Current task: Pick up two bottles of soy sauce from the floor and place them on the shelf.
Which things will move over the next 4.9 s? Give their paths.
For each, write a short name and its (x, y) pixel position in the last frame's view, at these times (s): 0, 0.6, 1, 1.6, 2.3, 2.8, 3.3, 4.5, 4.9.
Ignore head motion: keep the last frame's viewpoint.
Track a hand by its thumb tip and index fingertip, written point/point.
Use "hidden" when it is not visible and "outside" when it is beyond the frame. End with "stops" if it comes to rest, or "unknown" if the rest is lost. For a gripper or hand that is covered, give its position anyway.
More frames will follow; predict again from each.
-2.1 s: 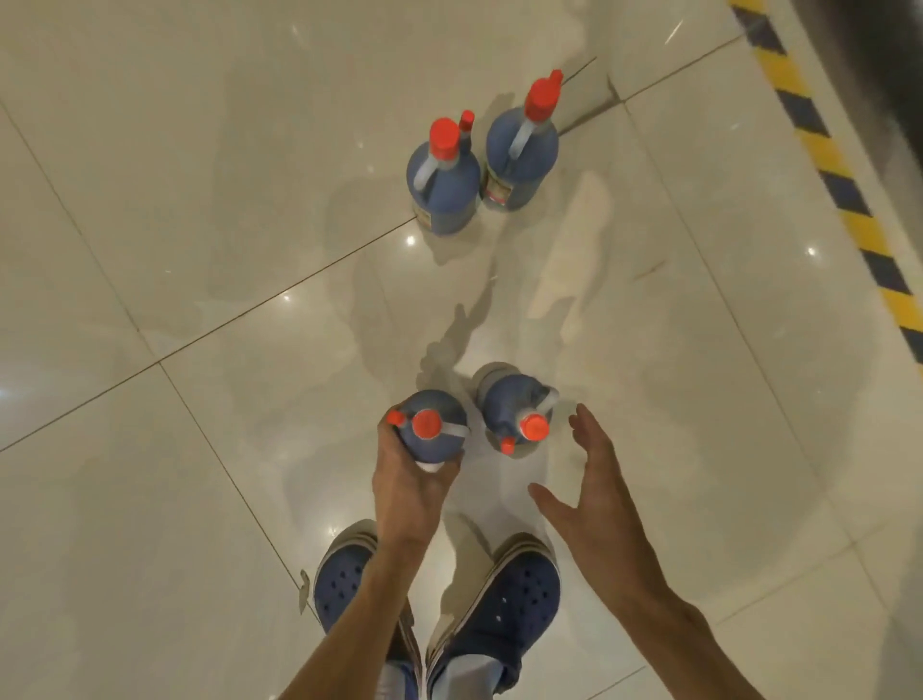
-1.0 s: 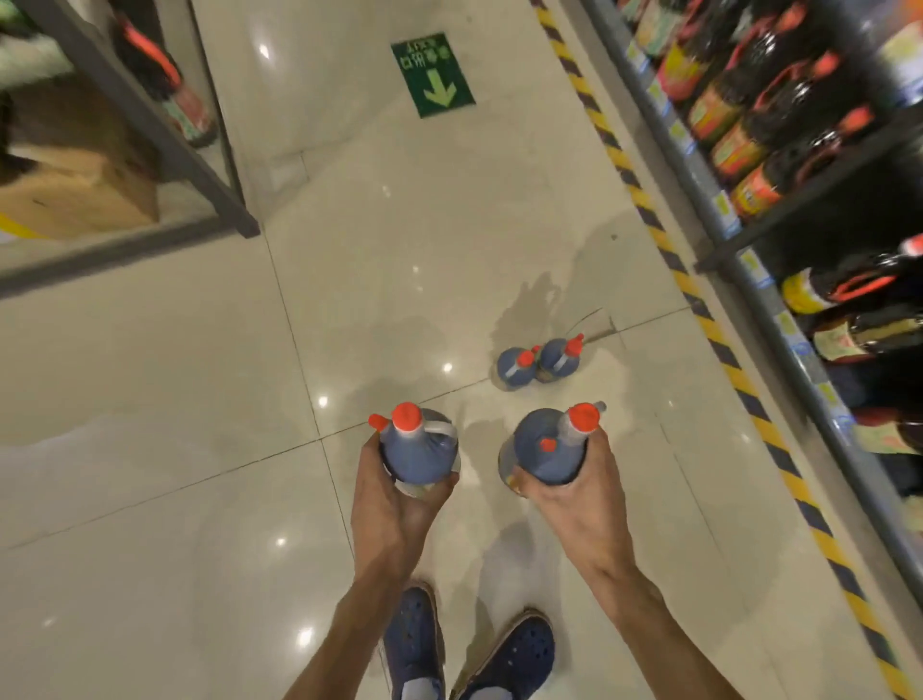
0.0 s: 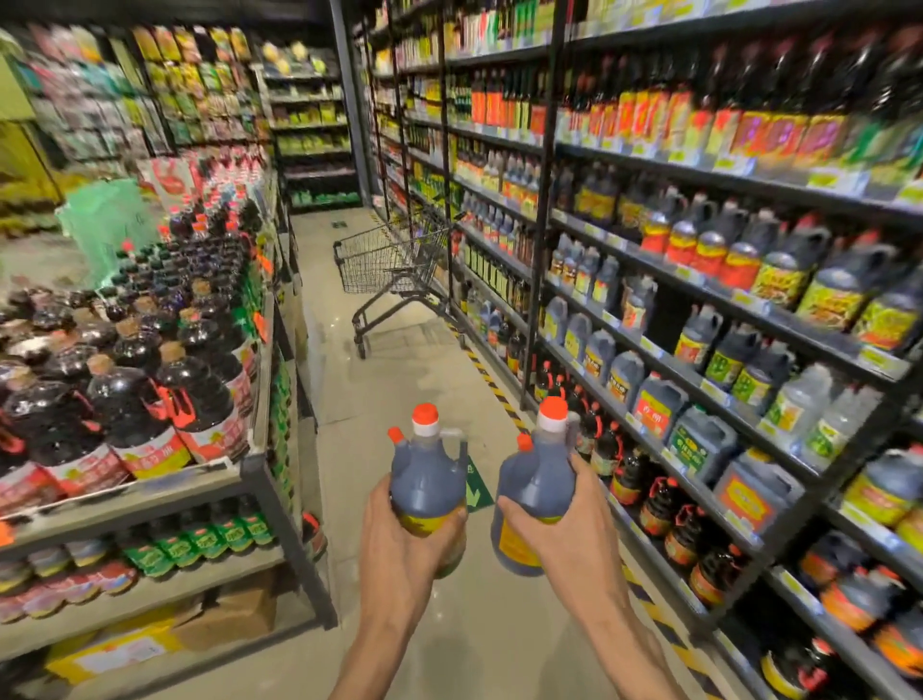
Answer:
yellow-label soy sauce jug: (428, 488) (432, 285) (450, 225) (516, 184) (559, 184) (566, 181) (569, 184) (572, 196) (571, 194)
yellow-label soy sauce jug: (534, 491) (501, 296) (499, 237) (544, 193) (573, 191) (573, 190) (580, 189) (584, 199) (585, 200)
left hand: (465, 515)/(438, 477) (456, 304)/(422, 282) (467, 239)/(446, 219) (527, 194)/(515, 176) (568, 178)/(568, 180) (574, 181)/(576, 174) (576, 192)/(571, 184) (567, 212)/(570, 200) (567, 210)/(569, 197)
right hand: (499, 501)/(554, 448) (476, 297)/(517, 276) (481, 238)/(516, 227) (532, 189)/(551, 191) (565, 190)/(590, 192) (571, 182)/(592, 197) (581, 178)/(606, 184) (573, 209)/(595, 202) (573, 212)/(596, 204)

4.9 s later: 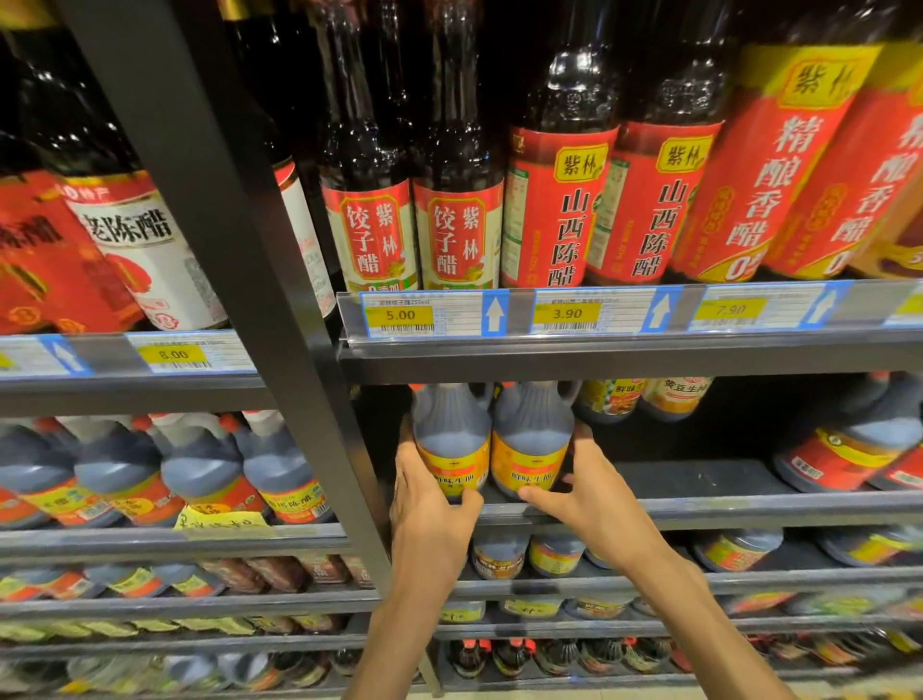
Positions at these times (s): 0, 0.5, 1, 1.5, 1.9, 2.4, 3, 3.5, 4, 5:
left hand: (475, 487)/(422, 437) (477, 478)/(409, 434) (475, 478)/(420, 439) (476, 484)/(425, 446) (488, 512)/(407, 444) (778, 661)/(762, 559) outside outside outside outside
right hand: (518, 488)/(547, 422) (518, 488)/(547, 425) (517, 489)/(551, 433) (514, 489)/(550, 437) (523, 499)/(555, 442) outside/(887, 593) outside unknown

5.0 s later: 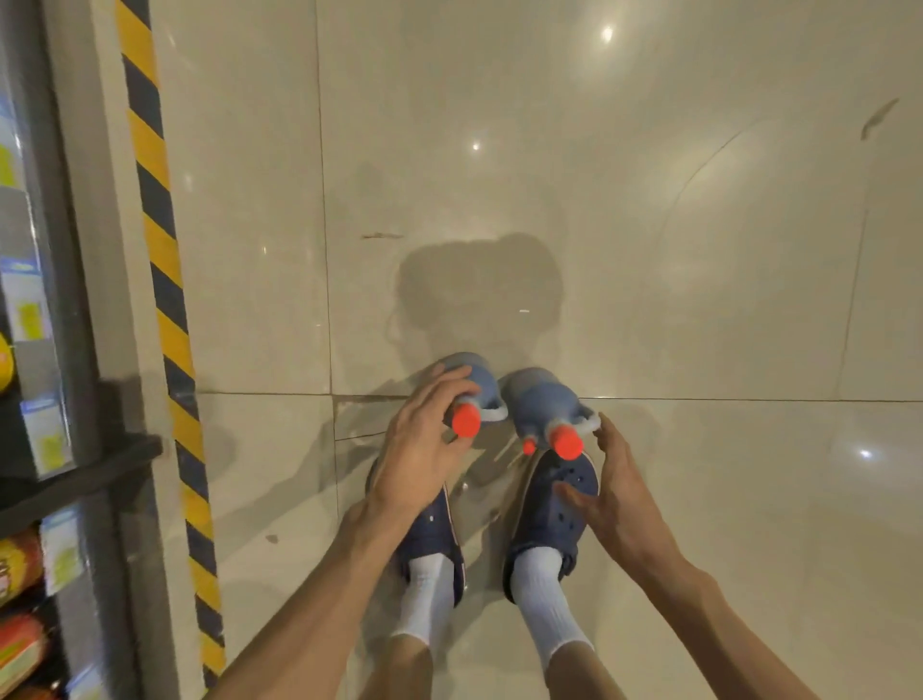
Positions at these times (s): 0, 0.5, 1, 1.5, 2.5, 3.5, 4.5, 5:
white-and-green-label soy sauce jug: (467, 391) (463, 395) (451, 360) (431, 372) hidden hidden hidden hidden
left hand: (465, 425)/(472, 387) (503, 429)/(423, 377) (485, 386)/(424, 345) (462, 403)/(409, 364) unknown
right hand: (557, 488)/(592, 419) (543, 469)/(591, 396) (534, 451)/(588, 386) (512, 420)/(551, 387) unknown

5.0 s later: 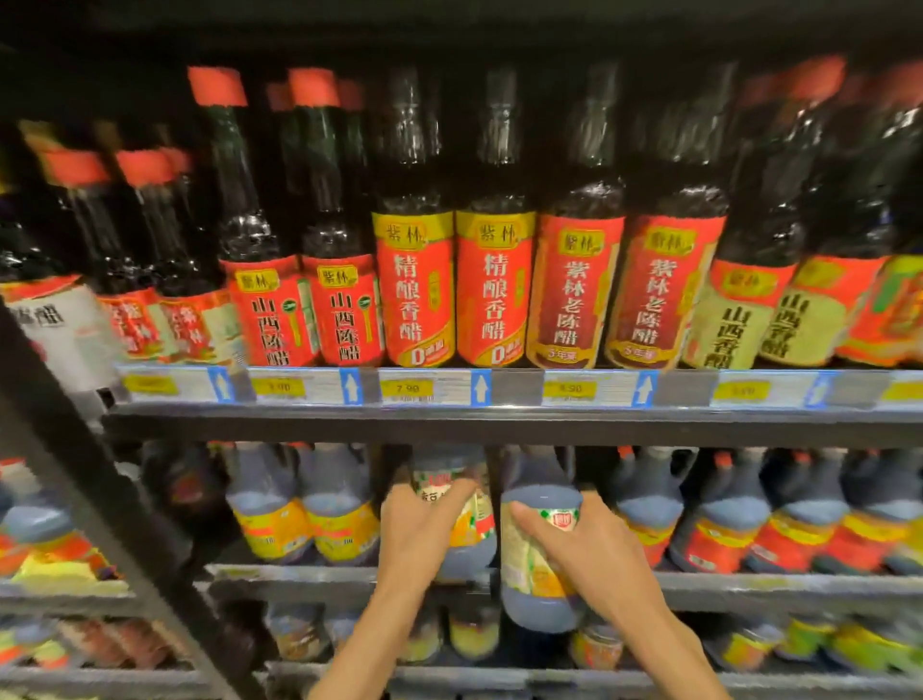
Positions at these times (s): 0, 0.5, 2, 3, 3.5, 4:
white-and-green-label soy sauce jug: (453, 508) (441, 490) stops
white-and-green-label soy sauce jug: (541, 537) (529, 509) (519, 503) stops
left hand: (468, 487)/(450, 501) (474, 487)/(429, 466) (466, 537)/(424, 487) stops
right hand: (515, 504)/(562, 510) (504, 468)/(559, 473) (504, 547)/(525, 494) (499, 548)/(533, 492) (499, 546)/(528, 498) (500, 550)/(531, 503)

